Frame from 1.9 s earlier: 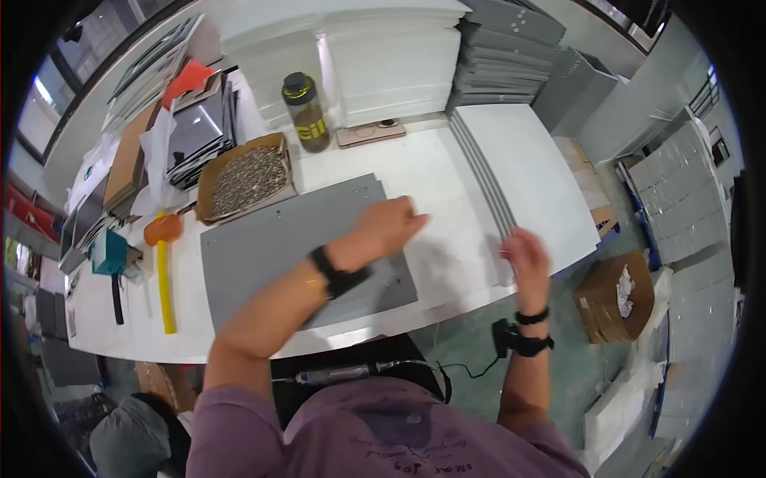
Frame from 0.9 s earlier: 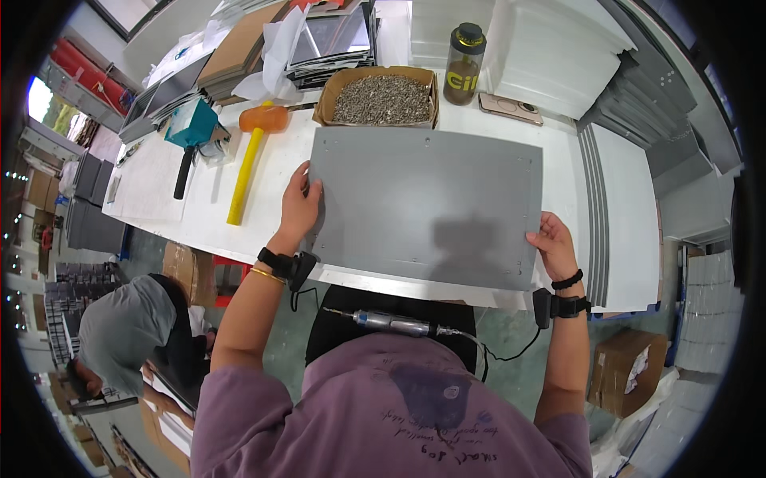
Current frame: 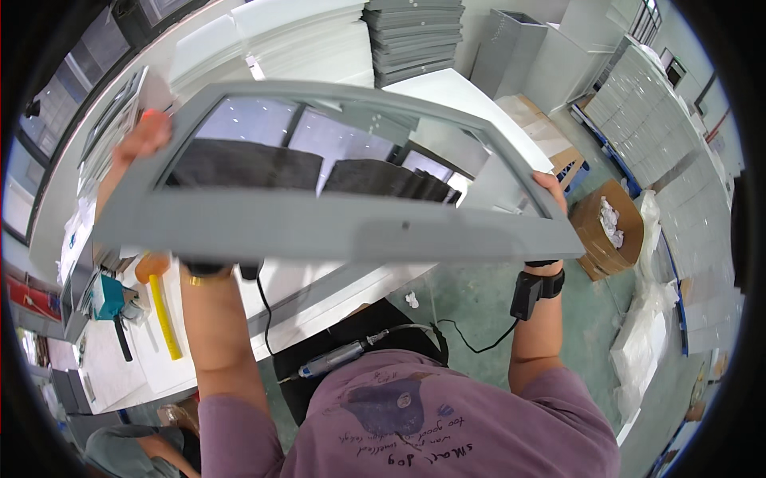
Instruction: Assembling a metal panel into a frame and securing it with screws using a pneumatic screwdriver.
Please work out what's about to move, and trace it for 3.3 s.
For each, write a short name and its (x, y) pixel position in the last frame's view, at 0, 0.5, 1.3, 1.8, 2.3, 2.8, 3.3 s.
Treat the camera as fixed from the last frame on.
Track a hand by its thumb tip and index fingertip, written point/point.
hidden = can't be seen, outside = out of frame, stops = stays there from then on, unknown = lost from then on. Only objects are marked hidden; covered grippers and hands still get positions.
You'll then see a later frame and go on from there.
gray framed mirror with backing: (349, 155) (516, 114) (486, 122) (481, 122) (473, 129) stops
left hand: (129, 157)/(148, 159) (444, 154)/(425, 150) (454, 169)/(426, 150) (455, 170)/(427, 151) (457, 171)/(431, 154) (452, 167)/(429, 148) (455, 168)/(434, 148)
right hand: (537, 184)/(534, 162) (579, 184)/(576, 176) (546, 176)/(545, 172) (535, 172)/(532, 167) (532, 177)/(527, 172) (522, 175)/(519, 186) (519, 177)/(523, 196)

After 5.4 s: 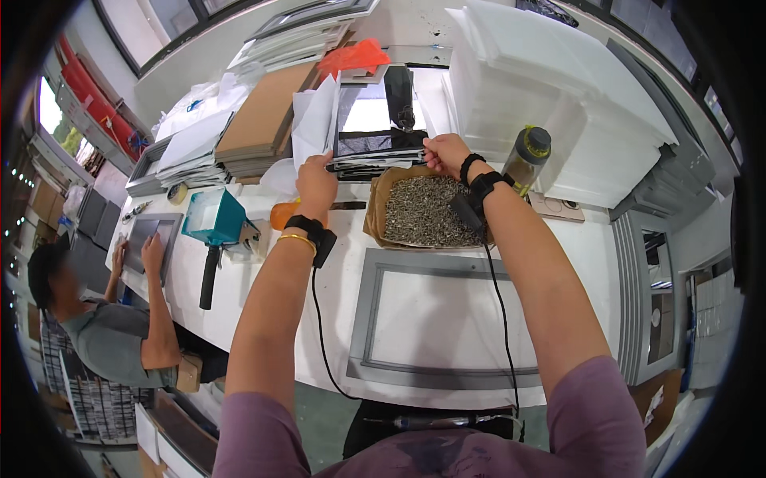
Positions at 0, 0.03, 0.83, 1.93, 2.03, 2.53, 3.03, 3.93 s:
mirror pane with dark back: (381, 114) (382, 113) (407, 136) (465, 337) (468, 349) (496, 263) (473, 246) (477, 307)
left hand: (325, 172)/(330, 153) (324, 173)/(331, 154) (328, 170)/(333, 155) (372, 212)/(372, 220) (381, 226)/(383, 233) (380, 223)/(386, 211) (368, 221)/(372, 207) (356, 318)/(366, 297)
right hand: (421, 141)/(426, 153) (422, 141)/(427, 153) (460, 188)/(447, 179) (597, 355)/(577, 345) (602, 360)/(585, 351) (623, 258)/(615, 249) (602, 231)/(594, 223) (580, 335)/(574, 327)

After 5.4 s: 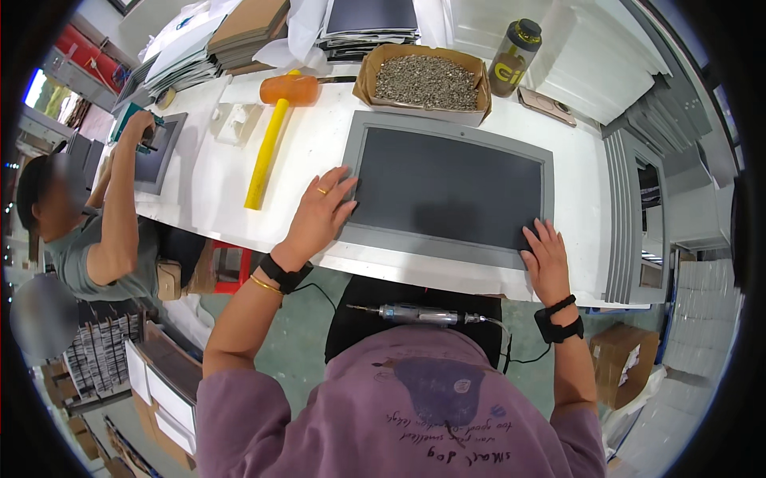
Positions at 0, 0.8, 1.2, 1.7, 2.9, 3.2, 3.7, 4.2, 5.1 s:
teal glue roller: (129, 123) (129, 123) (129, 123) (129, 123) (129, 123) (129, 123) (129, 123) (129, 123) (232, 110)
left hand: (350, 200)/(355, 181) (192, 452)/outside (228, 464)/outside (241, 476)/outside (461, 371)/(442, 345) (388, 239)/(382, 227) (352, 242)/(337, 203) (227, 216)/(240, 201) (269, 235)/(280, 190)
right hand: (527, 253)/(528, 233) (528, 236)/(518, 234) (528, 246)/(520, 244) (524, 246)/(516, 244) (526, 246)/(520, 245) (549, 238)/(560, 222) (541, 243)/(554, 226) (361, 165)/(350, 157) (288, 156)/(283, 172)

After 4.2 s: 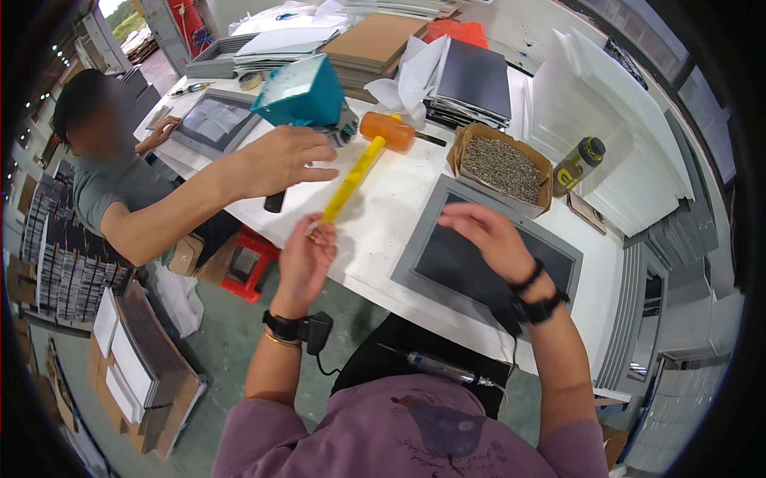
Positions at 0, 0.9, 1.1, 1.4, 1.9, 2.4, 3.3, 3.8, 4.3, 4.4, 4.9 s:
teal glue roller: (302, 96) (379, 135) (443, 148) (503, 178) (487, 196) (562, 237) (471, 225) (568, 282) (590, 295) (592, 293) (560, 238)
left hand: (306, 221)/(321, 213) (370, 256)/(381, 220) (437, 267)/(434, 231) (446, 263)/(450, 253) (426, 248)/(425, 222) (422, 245)/(426, 220) (407, 238)/(414, 220) (408, 236)/(416, 216) (407, 237)/(416, 228) (406, 238)/(415, 229) (442, 257)/(448, 242)
right hand: (458, 224)/(446, 213) (402, 194)/(389, 206) (418, 197)/(422, 203) (502, 230)/(500, 220) (500, 228)/(495, 211) (565, 268)/(563, 255) (481, 254)/(480, 247) (560, 302)/(555, 282) (579, 322)/(578, 303) (581, 322)/(580, 305) (546, 285)/(543, 276)

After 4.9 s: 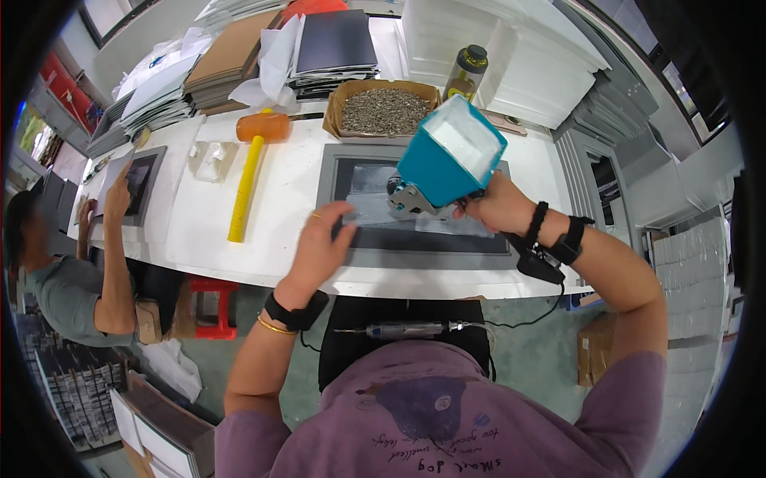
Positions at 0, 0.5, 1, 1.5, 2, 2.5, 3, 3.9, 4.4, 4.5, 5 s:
teal glue roller: (450, 153) (426, 152) (416, 151) (421, 140) (356, 140) (170, 120) (179, 129) stops
left hand: (347, 223)/(345, 206) (444, 273)/(449, 262) (451, 232)/(470, 234) (381, 231)/(401, 251) (303, 233)/(334, 240) (147, 185)/(174, 173) (152, 187)/(177, 178) (191, 124)/(189, 138) (240, 83)/(229, 83) (241, 77)/(229, 77) (245, 71)/(244, 76)
right hand: (466, 207)/(461, 199) (443, 212)/(440, 208) (423, 212)/(426, 213) (385, 201)/(386, 211) (378, 242)/(371, 234) (447, 253)/(437, 256) (452, 258)/(444, 259) (481, 251)/(472, 254) (517, 274)/(509, 278) (515, 274)/(508, 279) (511, 277)/(501, 278)

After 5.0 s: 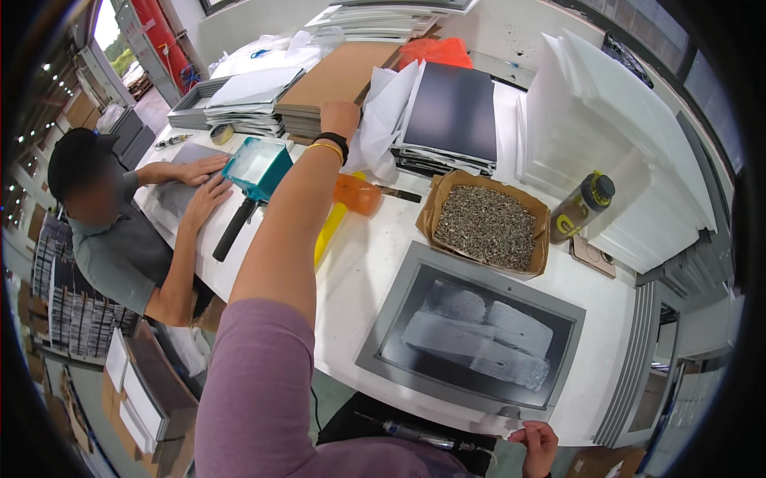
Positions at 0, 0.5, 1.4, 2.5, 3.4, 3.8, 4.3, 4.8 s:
gray and brown backing board: (339, 74) (340, 71) (359, 221) (486, 338) (484, 334) (478, 335) (479, 337) (484, 340)
left hand: (349, 111)/(347, 116) (355, 93)/(354, 97) (217, 201)/(234, 213) (383, 308)/(382, 291) (390, 353)/(414, 302) (384, 348)/(413, 299) (379, 349)/(409, 299) (383, 336)/(410, 295)
right hand: (534, 429)/(526, 424) (520, 429)/(514, 428) (568, 375)/(564, 350) (574, 385)/(566, 376) (562, 381)/(557, 382) (552, 384)/(564, 373) (531, 387)/(558, 370) (502, 373)/(537, 330)

